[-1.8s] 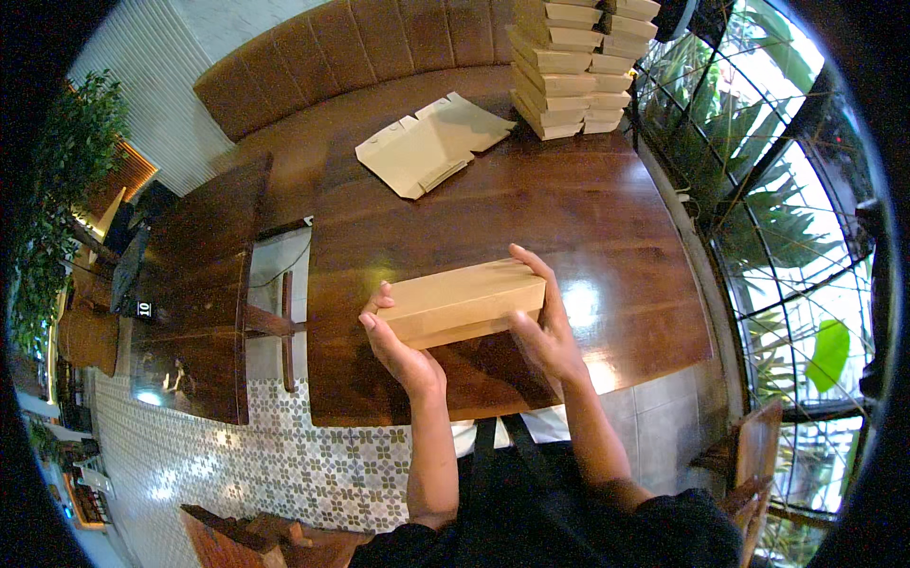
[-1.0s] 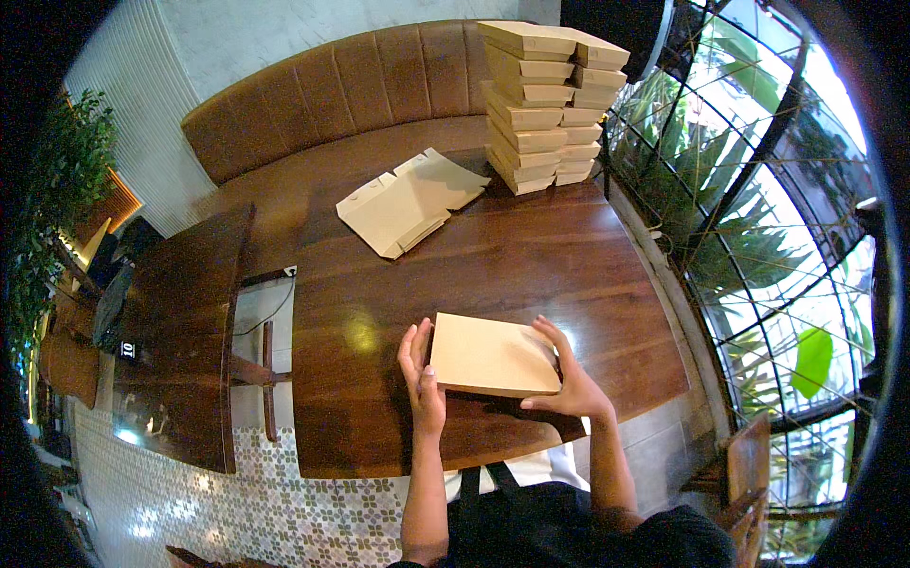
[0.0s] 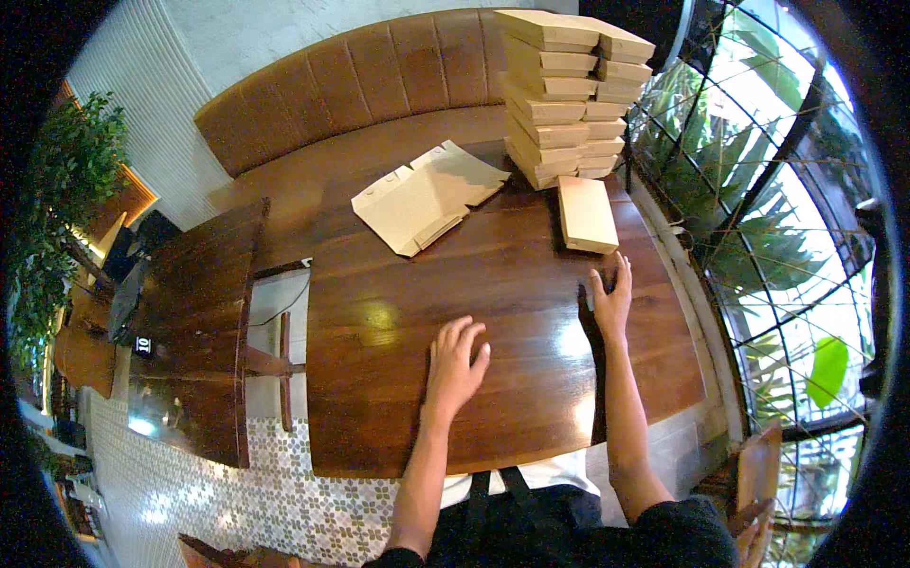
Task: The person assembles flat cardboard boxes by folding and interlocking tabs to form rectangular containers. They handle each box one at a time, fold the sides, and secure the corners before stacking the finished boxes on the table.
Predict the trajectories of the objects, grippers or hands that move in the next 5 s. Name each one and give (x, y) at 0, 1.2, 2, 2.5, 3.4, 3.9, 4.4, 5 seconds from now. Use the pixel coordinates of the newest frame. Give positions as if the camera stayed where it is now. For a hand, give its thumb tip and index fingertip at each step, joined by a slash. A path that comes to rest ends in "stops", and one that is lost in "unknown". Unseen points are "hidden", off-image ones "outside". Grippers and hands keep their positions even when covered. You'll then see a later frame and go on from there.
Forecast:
folded brown cardboard box: (587, 214) (587, 214) (587, 214) (587, 214) (587, 214) (587, 214) (587, 214) (623, 226)
flat cardboard box blank: (428, 196) (429, 196) (425, 195) (425, 188) (426, 196) (422, 178) (469, 342) (476, 339)
left hand: (486, 347)/(480, 328) (392, 209)/(394, 204) (408, 245)/(406, 231) (383, 214)/(370, 198) (392, 239)/(385, 225) (381, 267)/(377, 249) (413, 446)/(417, 452) (489, 353)/(480, 330)
right hand: (592, 272)/(620, 252) (586, 274)/(596, 260) (588, 272)/(594, 262) (588, 273)/(594, 262) (590, 272)/(595, 262) (593, 274)/(599, 262) (587, 266)/(621, 247) (603, 262)/(614, 231)

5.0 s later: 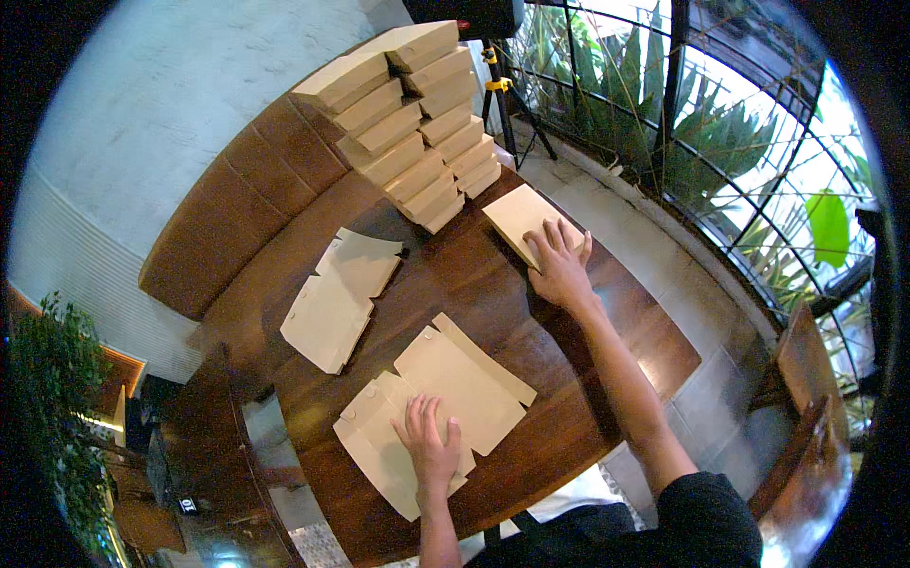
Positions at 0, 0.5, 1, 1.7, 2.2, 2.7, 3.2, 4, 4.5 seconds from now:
right hand: (531, 272)/(528, 235) (447, 259)/(444, 225) (442, 250)/(442, 213) (439, 250)/(433, 207) (435, 236)/(425, 191) (416, 212)/(405, 166) (403, 182)/(386, 131) (367, 137)/(343, 85) (421, 81)/(421, 30)

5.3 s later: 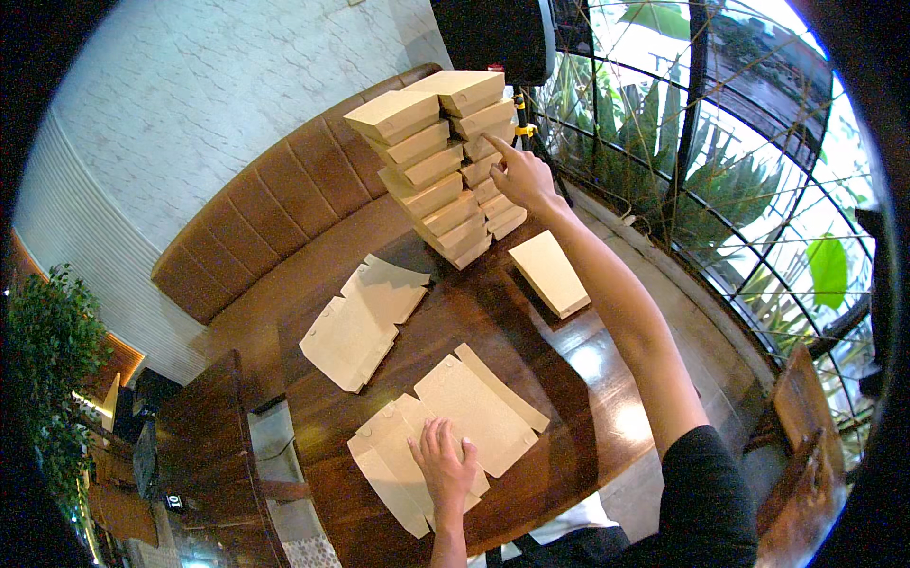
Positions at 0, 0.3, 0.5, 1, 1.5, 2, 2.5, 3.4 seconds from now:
right hand: (496, 169)/(487, 134) (499, 180)/(489, 147) (499, 184)/(490, 153) (498, 183)/(492, 147) (493, 190)/(484, 166) (498, 212)/(488, 187) (506, 227)/(494, 197) (514, 270)/(514, 237)

